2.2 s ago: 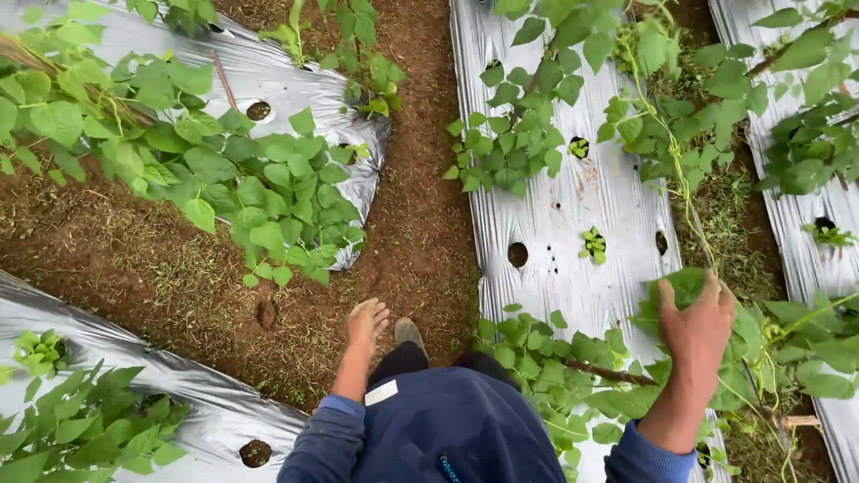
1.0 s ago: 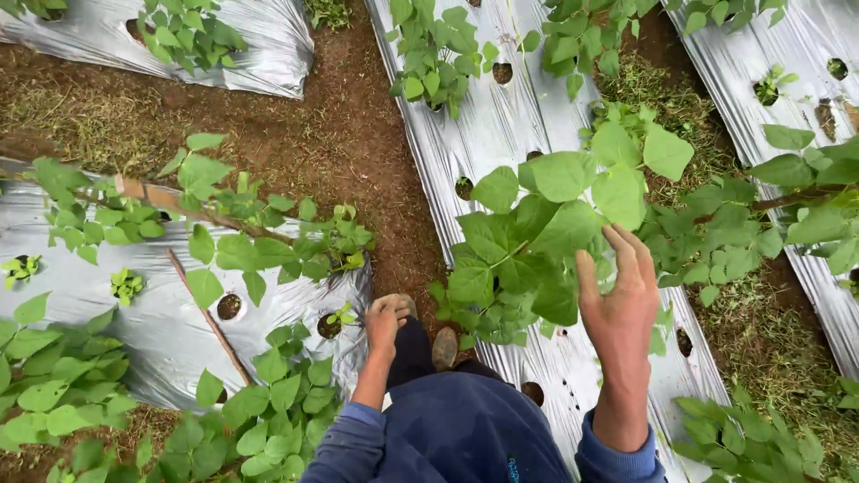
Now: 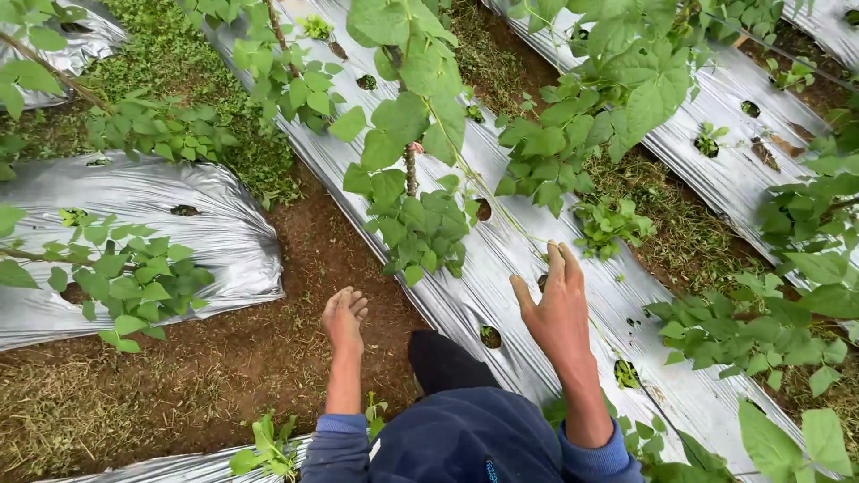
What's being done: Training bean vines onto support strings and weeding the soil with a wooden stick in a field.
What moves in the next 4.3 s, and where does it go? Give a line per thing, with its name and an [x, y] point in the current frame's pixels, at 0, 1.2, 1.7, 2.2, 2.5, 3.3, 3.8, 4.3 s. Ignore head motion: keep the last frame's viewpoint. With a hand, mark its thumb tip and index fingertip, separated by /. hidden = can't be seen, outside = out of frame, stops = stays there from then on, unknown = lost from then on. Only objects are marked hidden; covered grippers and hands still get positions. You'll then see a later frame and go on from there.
left hand: [346, 293]/[350, 290] [255, 175]/[263, 179] [193, 53]/[202, 59] [226, 90]/[238, 98] [213, 64]/[224, 71] [169, 77]/[177, 79] outside outside
right hand: [514, 284]/[552, 249] outside outside outside outside outside outside outside

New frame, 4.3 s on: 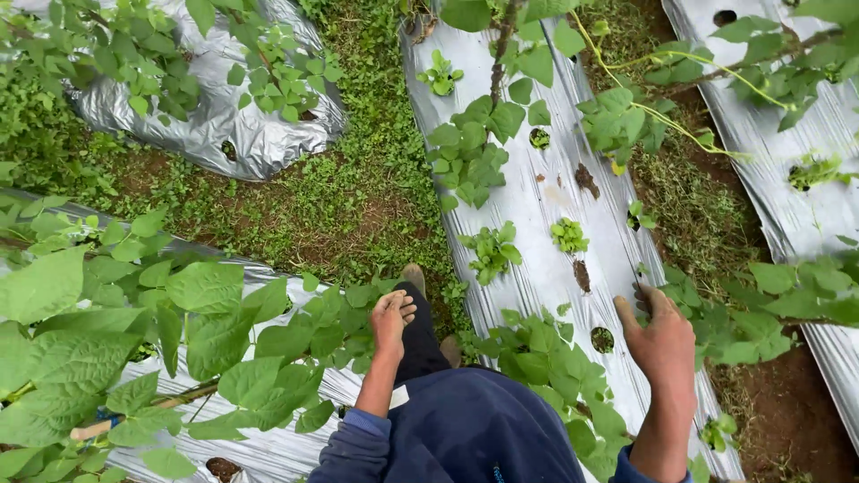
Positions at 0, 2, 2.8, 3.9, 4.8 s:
left hand: [399, 297]/[406, 293] outside outside outside outside

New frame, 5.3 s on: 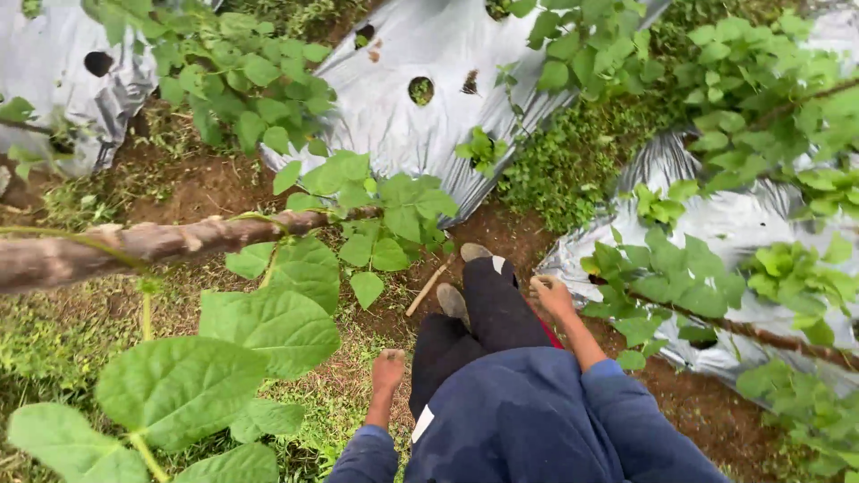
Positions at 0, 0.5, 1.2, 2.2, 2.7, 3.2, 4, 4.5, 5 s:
wooden-handled sickle: [431, 283] [431, 283] hidden hidden hidden [468, 237] [517, 232] [502, 232] [494, 231]
left hand: [403, 348]/[400, 352] [420, 310]/[418, 309] [420, 289]/[415, 277] [420, 281]/[416, 270] unknown
right hand: [524, 279]/[528, 278] [557, 335]/[559, 334] [532, 246]/[535, 239] unknown

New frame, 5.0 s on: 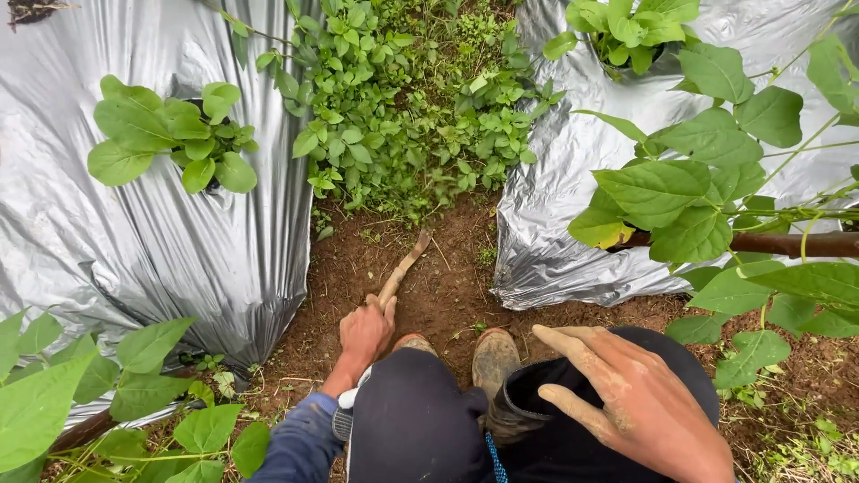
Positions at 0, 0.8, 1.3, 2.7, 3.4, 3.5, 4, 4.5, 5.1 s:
wooden-handled sickle: [404, 267] [424, 234] [404, 284] [380, 244] [394, 236] [394, 258] [433, 222] [429, 266] [385, 337]
left hand: [393, 299]/[374, 306] [408, 270]/[391, 275] [392, 323]/[376, 337] [380, 264]/[370, 258] [394, 254]/[384, 268] [389, 289]/[381, 303] [423, 252]/[412, 265] [411, 304]/[397, 321] [374, 380]/[364, 401]
right hand: [542, 395]/[537, 328] [541, 404]/[535, 339] [553, 403]/[548, 336] [542, 417]/[533, 350] [556, 423]/[544, 358] [564, 421]/[553, 357] [557, 420]/[549, 353] [559, 413]/[552, 345] [551, 412]/[538, 343]

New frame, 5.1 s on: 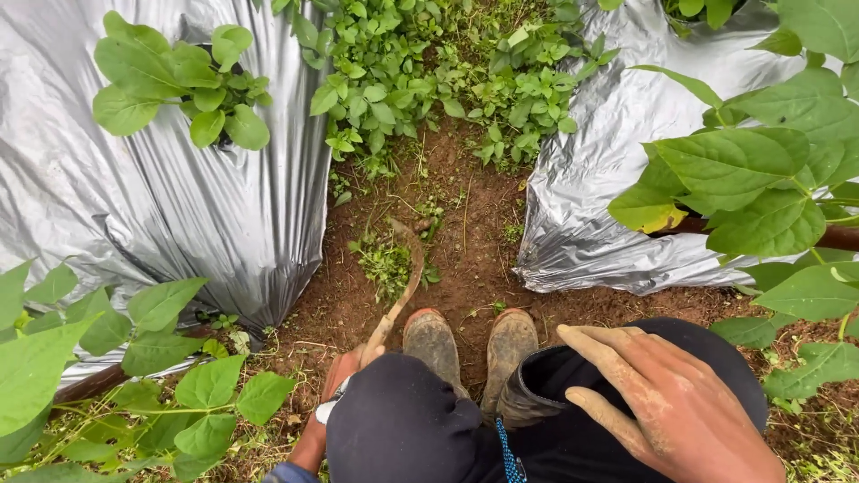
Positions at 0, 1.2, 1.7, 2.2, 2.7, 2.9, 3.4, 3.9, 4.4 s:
wooden-handled sickle: [399, 306] [403, 231] [407, 239] [416, 268] [422, 257] [420, 209] [397, 225] [390, 247] [381, 281]
left hand: [385, 348]/[374, 368] [387, 275]/[381, 289] [394, 277]/[385, 298] [396, 307]/[383, 324] [402, 298]/[392, 317] [407, 244]/[398, 262] [388, 261]/[381, 280] [381, 288]/[377, 308] [378, 321]/[368, 340]
right hand: [571, 400]/[563, 324] [586, 415]/[582, 340] [569, 408]/[560, 335] [578, 415]/[571, 340] [580, 410]/[579, 338] [571, 413]/[567, 340] [567, 415]/[559, 339] [567, 415]/[562, 340] [579, 405]/[571, 330]

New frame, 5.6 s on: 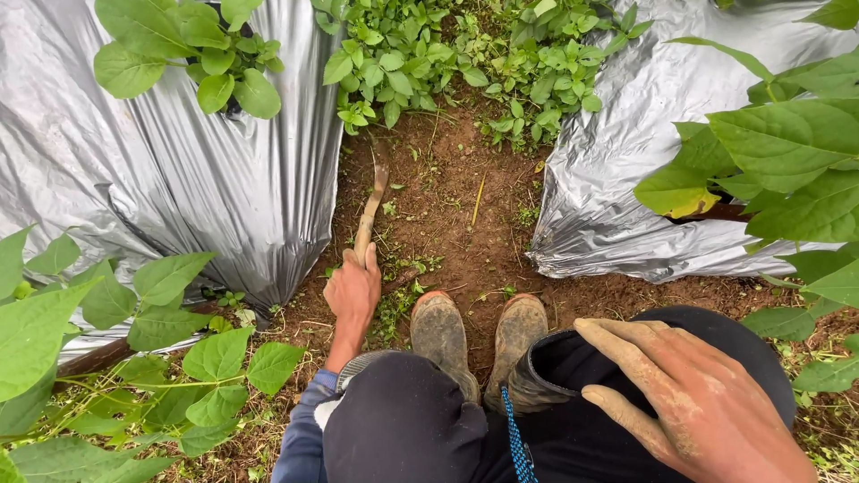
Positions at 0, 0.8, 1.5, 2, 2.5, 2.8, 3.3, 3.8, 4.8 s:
wooden-handled sickle: [370, 209] [415, 192] [487, 139] [479, 129] [459, 155] [461, 136] [442, 197] [459, 192] [482, 111]
left hand: [371, 249]/[362, 266] [401, 238]/[391, 256] [474, 169]/[456, 190] [466, 163]/[453, 189] [440, 194]/[429, 218] [447, 173]/[437, 202] [427, 241]/[413, 238] [432, 227]/[412, 236] [468, 143]/[452, 165]
right hand: [586, 395]/[582, 320] [583, 400]/[578, 323] [599, 412]/[597, 333] [601, 410]/[599, 336] [600, 407]/[600, 332] [603, 415]/[596, 336] [526, 158]/[537, 141] [516, 104]/[494, 93] [558, 67]/[564, 46]

